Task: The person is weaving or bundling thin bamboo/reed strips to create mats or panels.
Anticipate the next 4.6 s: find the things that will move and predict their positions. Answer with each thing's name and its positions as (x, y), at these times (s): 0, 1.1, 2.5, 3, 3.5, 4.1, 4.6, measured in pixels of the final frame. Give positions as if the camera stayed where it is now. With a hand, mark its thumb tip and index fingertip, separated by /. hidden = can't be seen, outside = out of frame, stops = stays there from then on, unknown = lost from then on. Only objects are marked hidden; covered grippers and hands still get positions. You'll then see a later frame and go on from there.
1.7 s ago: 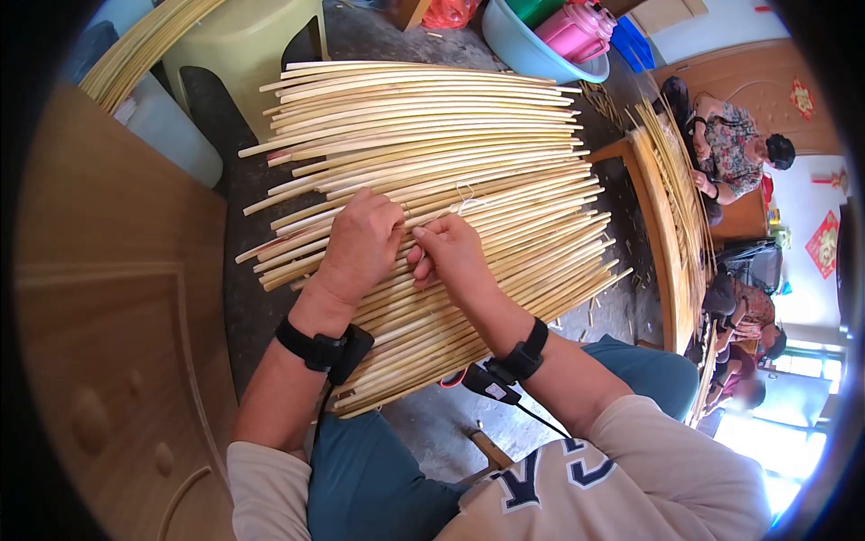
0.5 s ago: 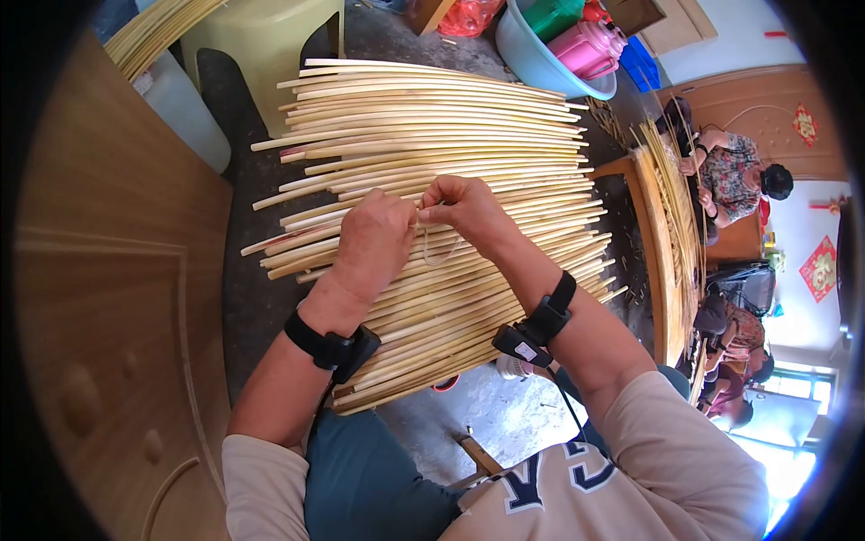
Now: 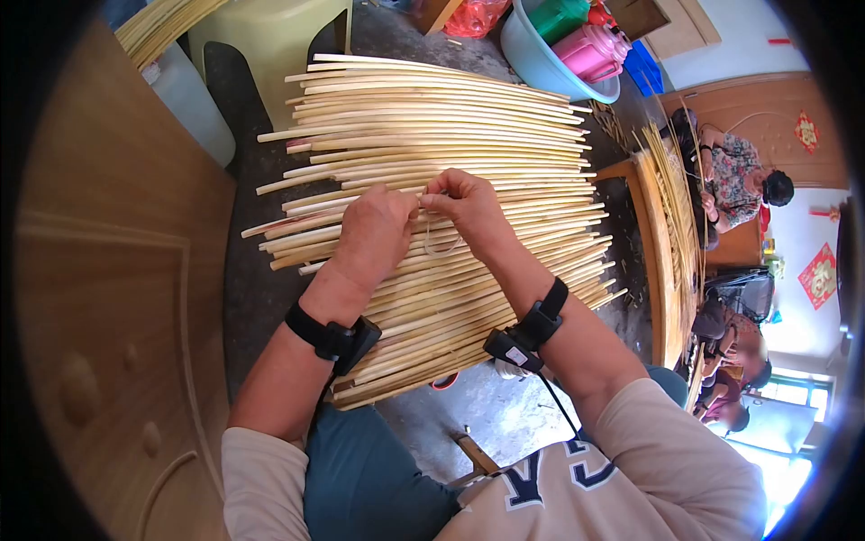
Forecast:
needle with white thread: (432, 233) (604, 159) (500, 220) (607, 215) (472, 223) stops
left hand: (407, 217)/(409, 212) (408, 227)/(415, 224) (409, 276)/(427, 240) (402, 234)/(416, 226) (399, 312)/(418, 250) (401, 320)/(420, 244) (408, 319)/(432, 252)
right hand: (423, 193)/(429, 192) (713, 117)/(702, 115) (563, 186)/(559, 188) (686, 174)/(679, 172) (466, 278)/(470, 269) (454, 281)/(459, 274) (454, 281)/(459, 275)

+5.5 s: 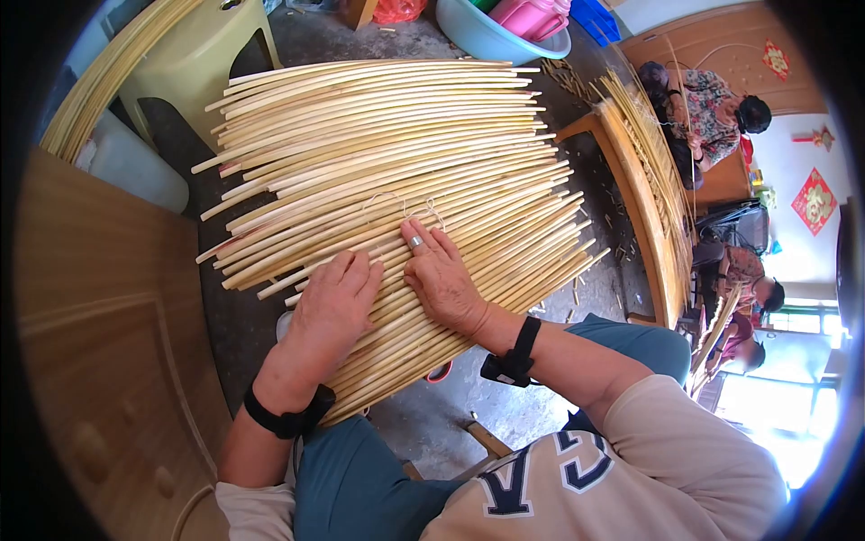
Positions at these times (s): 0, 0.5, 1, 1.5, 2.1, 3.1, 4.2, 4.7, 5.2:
needle with white thread: (411, 208) (408, 209) (408, 210) (404, 211) (561, 149) (381, 215) (374, 217) stops
left hand: (364, 321)/(377, 263) (359, 317)/(365, 260) (353, 306)/(359, 246) (353, 299)/(355, 239) (345, 302)/(346, 240) (342, 209)/(341, 208) (341, 206)/(339, 203) stops

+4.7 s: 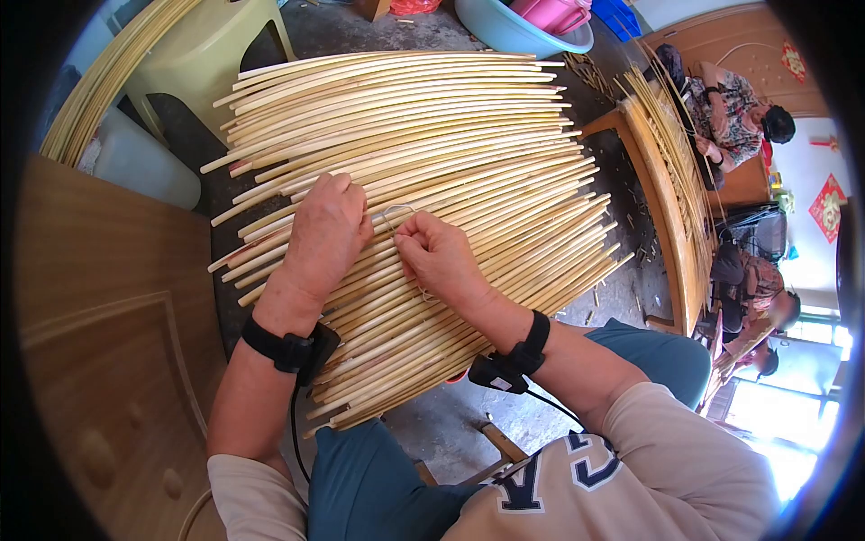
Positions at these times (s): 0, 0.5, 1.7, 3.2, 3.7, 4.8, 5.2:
needle with white thread: (393, 222) (396, 222) (389, 230) (412, 240) (399, 197) (603, 123) (614, 137)
right hand: (398, 234)/(399, 238) (399, 234)/(400, 240) (393, 220)/(395, 227) (378, 195)/(383, 190) (441, 103)/(431, 115) (721, 84)/(711, 79) (779, 101)/(767, 93)

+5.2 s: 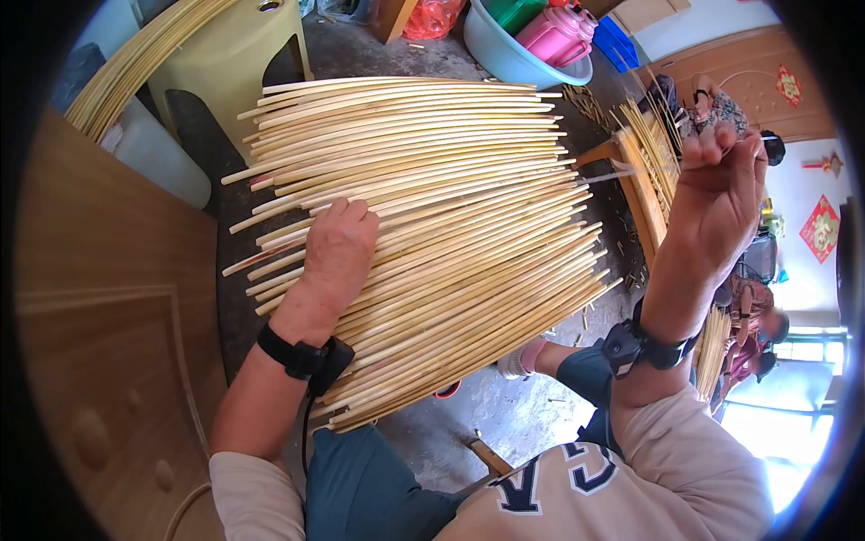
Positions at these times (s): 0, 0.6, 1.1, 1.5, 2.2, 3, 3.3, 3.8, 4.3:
needle with white thread: (601, 179) (403, 227) (400, 234) (401, 236) (398, 238) (394, 236) (391, 230) (394, 222) (391, 209)
right hand: (750, 143)/(739, 136) (407, 238)/(408, 245) (404, 241)/(405, 249) (405, 241)/(405, 249) (402, 241)/(403, 246) (398, 231)/(403, 239) (397, 223)/(407, 230) (402, 212)/(406, 201) (389, 204)/(394, 201)

